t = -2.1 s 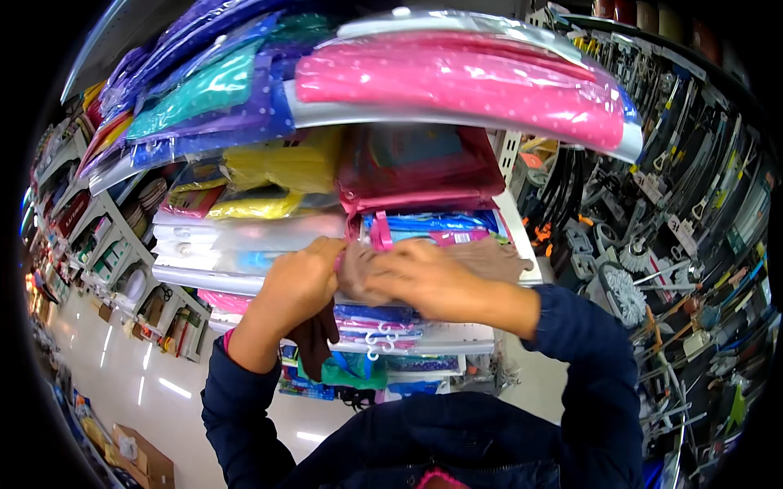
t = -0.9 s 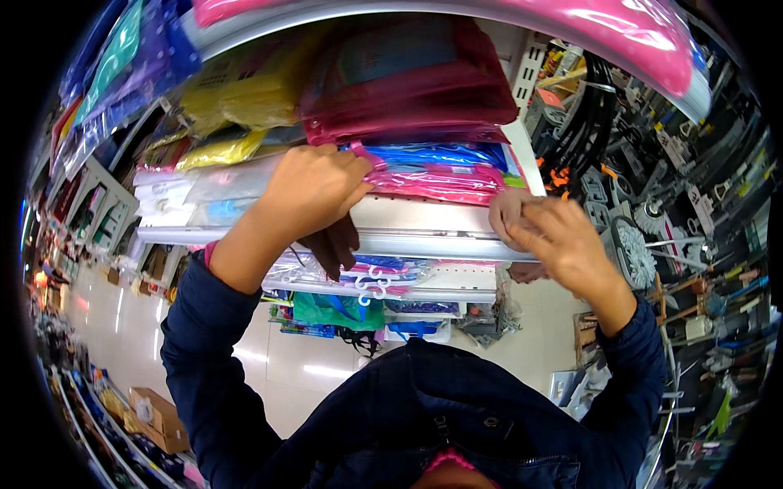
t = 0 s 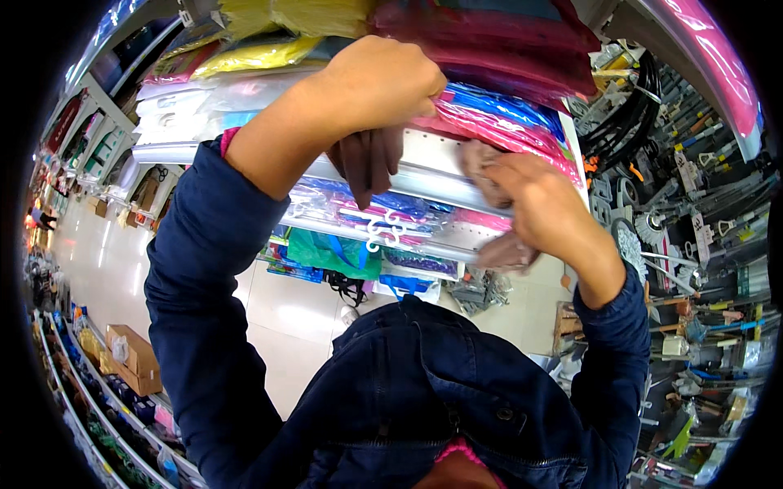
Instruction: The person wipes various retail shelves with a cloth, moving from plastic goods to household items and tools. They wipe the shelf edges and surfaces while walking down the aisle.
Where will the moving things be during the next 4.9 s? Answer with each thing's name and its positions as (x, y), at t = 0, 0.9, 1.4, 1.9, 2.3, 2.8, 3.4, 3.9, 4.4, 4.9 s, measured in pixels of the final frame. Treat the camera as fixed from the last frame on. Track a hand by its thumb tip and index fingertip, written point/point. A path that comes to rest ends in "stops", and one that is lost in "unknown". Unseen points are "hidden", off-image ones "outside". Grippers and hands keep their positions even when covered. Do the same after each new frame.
light brown cloth glove: (489, 183) (442, 244) (533, 278) (382, 289) (226, 203) (259, 210) (225, 196) (204, 228) (292, 298) (355, 270)
dark brown cloth glove: (368, 159) (375, 316) (366, 329) (321, 340) (234, 361) (220, 324) (193, 288) (169, 256) (266, 241) (272, 207)
pink polka-dot raincoat pack: (495, 132) (461, 144) stops
left hand: (425, 108)/(413, 94) (381, 289)/(377, 272) (379, 296)/(374, 280) (328, 313)/(321, 295) (233, 338)/(227, 324) (221, 300)/(218, 285) (195, 267)/(195, 253) (178, 234)/(183, 222) (270, 208)/(274, 211) (275, 183)/(285, 188)
right hand: (513, 193)/(497, 172) (452, 250)/(445, 238) (536, 277)/(526, 271) (396, 281)/(373, 267) (237, 210)/(230, 194) (268, 216)/(265, 200) (229, 201)/(231, 189) (215, 218)/(217, 204) (306, 299)/(315, 285) (368, 261)/(376, 256)

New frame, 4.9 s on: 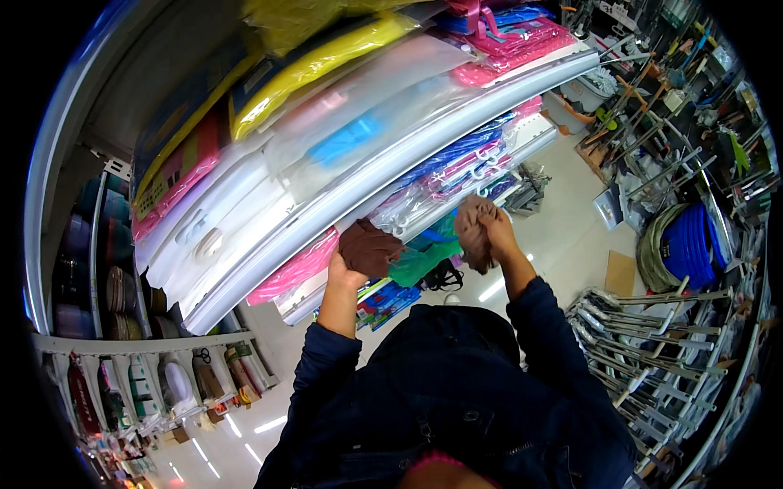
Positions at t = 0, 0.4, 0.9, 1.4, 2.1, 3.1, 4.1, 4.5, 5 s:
light brown cloth glove: (473, 231) (467, 209) (385, 232) (438, 240) (456, 216) (368, 292) (290, 361) (290, 366) (303, 368)
dark brown cloth glove: (368, 248) (360, 238) (350, 235) (347, 232) (347, 236) (397, 325) (317, 387) (315, 398) (325, 400)
yellow and blue adult poncho pack: (184, 122) (184, 122) (184, 122) (184, 122) (184, 122) (184, 122) (156, 257) (222, 269) (228, 281)
left hand: (350, 228)/(364, 222) (340, 219)/(357, 213) (326, 209)/(339, 200) (329, 207)/(337, 198) (351, 209)/(358, 205) (370, 294)/(372, 279) (282, 368)/(278, 353) (279, 374)/(279, 351) (292, 374)/(292, 353)
right hand: (479, 214)/(477, 206) (482, 175)/(471, 177) (388, 258)/(379, 240) (379, 264)/(364, 252) (424, 222)/(425, 210) (392, 303)/(378, 289) (168, 166)/(135, 183) (264, 234)/(234, 252) (261, 239)/(229, 252)

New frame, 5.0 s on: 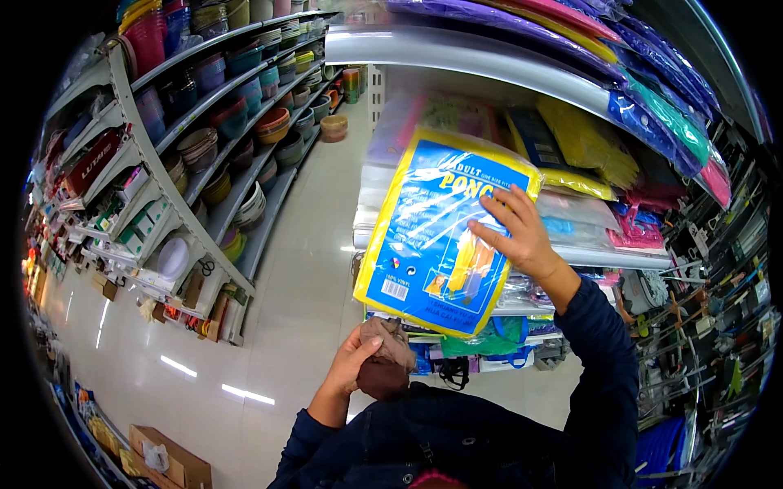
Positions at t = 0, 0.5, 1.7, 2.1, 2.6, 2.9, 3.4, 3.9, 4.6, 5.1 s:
light brown cloth glove: (388, 341) (380, 349) (422, 339) (423, 342) (421, 342) (425, 339) (432, 328) (462, 328) (474, 327) (476, 327)
dark brown cloth glove: (382, 378) (375, 384) (422, 370) (421, 375) (417, 372) (417, 367) (421, 356) (452, 355) (463, 352) (465, 354)
yellow and blue adult poncho pack: (447, 235) (460, 113) (484, 118) stops
bundle of thin yellow ponchos: (587, 142) (587, 142) (591, 148) (591, 149) (601, 156) stops
pink cartoon raincoat pack: (655, 181) (655, 181) (655, 181) (655, 181) (655, 181) (655, 181) (649, 185) (638, 183) (642, 187) (640, 190)
left hand: (377, 338)/(385, 324) (367, 348)/(372, 333) (412, 337)/(412, 323) (411, 341)/(411, 327) (407, 337)/(406, 323) (408, 333)/(408, 322) (416, 323)/(418, 315) (449, 321)/(450, 312) (460, 319)/(463, 312) (462, 320)/(461, 312)
right hand: (491, 233)/(476, 221) (499, 136)/(499, 117) (587, 149)/(588, 128) (587, 151)/(589, 139) (582, 203)/(584, 199) (575, 208)/(584, 206) (664, 189)/(676, 192) (667, 195)/(672, 198) (669, 216)/(671, 214) (675, 218)/(669, 222)

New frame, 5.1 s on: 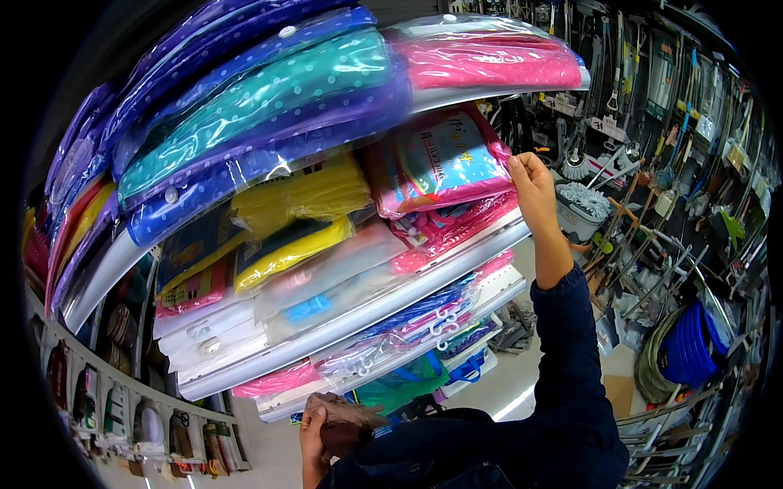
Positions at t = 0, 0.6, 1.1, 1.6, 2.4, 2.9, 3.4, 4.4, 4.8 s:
pink cartoon raincoat pack: (438, 160) (437, 160) (459, 179) (476, 173) (490, 147) (438, 148) (440, 143) (460, 147) (458, 148)
right hand: (512, 157)/(508, 167) (444, 192)/(433, 167) (492, 209)/(474, 199) (508, 201)/(501, 187) (527, 171)/(524, 156) (459, 132)/(439, 114) (406, 196)/(401, 177) (477, 185)/(481, 185) (458, 212)/(454, 201)

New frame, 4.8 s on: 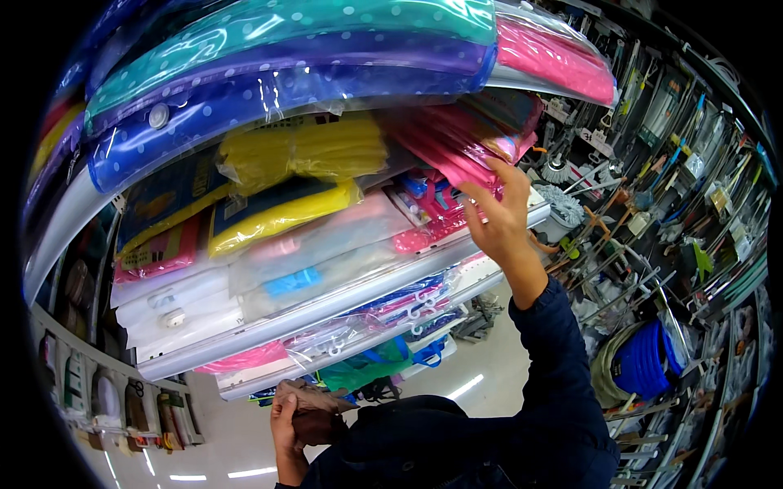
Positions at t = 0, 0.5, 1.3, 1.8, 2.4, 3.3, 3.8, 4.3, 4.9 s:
light brown cloth glove: (314, 397) (311, 396) (307, 392) (308, 393) (309, 387) (282, 407) (231, 434) (207, 434) (206, 446)
dark brown cloth glove: (318, 427) (316, 426) (311, 422) (313, 424) (316, 415) (304, 432) (252, 458) (220, 459) (217, 462)
pink cartoon raincoat pack: (477, 132) (472, 133) (478, 122) (446, 127) (446, 127) hidden hidden hidden hidden
plain pink raincoat pack: hidden hidden hidden hidden hidden hidden (77, 104) (137, 61) (132, 95)
left hand: (292, 397)/(292, 385) (290, 396)/(291, 385) (287, 394)/(289, 383) (290, 393)/(291, 382) (292, 385)/(297, 380) (271, 412)/(269, 401) (222, 438)/(222, 428) (195, 437)/(199, 428) (196, 437)/(203, 428)
right hand: (468, 198)/(469, 185) (463, 202)/(459, 183) (386, 128)/(392, 115) (461, 203)/(467, 186) (458, 208)/(466, 188) unknown

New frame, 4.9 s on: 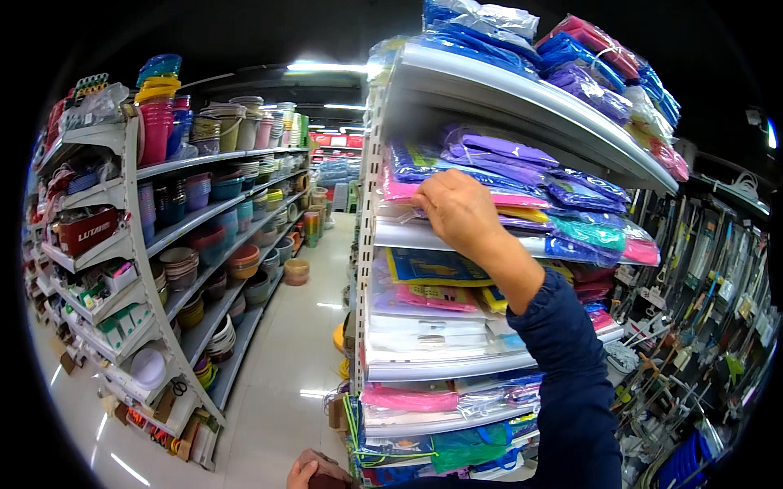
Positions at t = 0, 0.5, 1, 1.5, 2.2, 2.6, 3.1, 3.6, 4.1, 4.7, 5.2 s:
light brown cloth glove: (327, 465) (323, 460) outside outside outside (134, 461) (122, 438) (183, 436) (227, 428) hidden hidden
dark brown cloth glove: (328, 483) (332, 488) outside outside hidden (119, 468) (117, 422) (192, 422) (234, 410) (267, 335) (295, 299)
plain pink raincoat pack: (459, 194) (459, 178) (459, 178) (459, 178) (459, 178) (459, 178) (459, 178) (459, 178) (459, 178) hidden hidden
left hand: (325, 452)/(330, 450) (316, 463)/(315, 454) outside outside unknown
right hand: (419, 198)/(428, 198) (388, 343)/(371, 311) outside outside outside (126, 475)/(117, 449) (113, 422)/(114, 415) (186, 415)/(193, 409) (234, 401)/(239, 397) (268, 328)/(274, 328) (293, 293)/(298, 294)

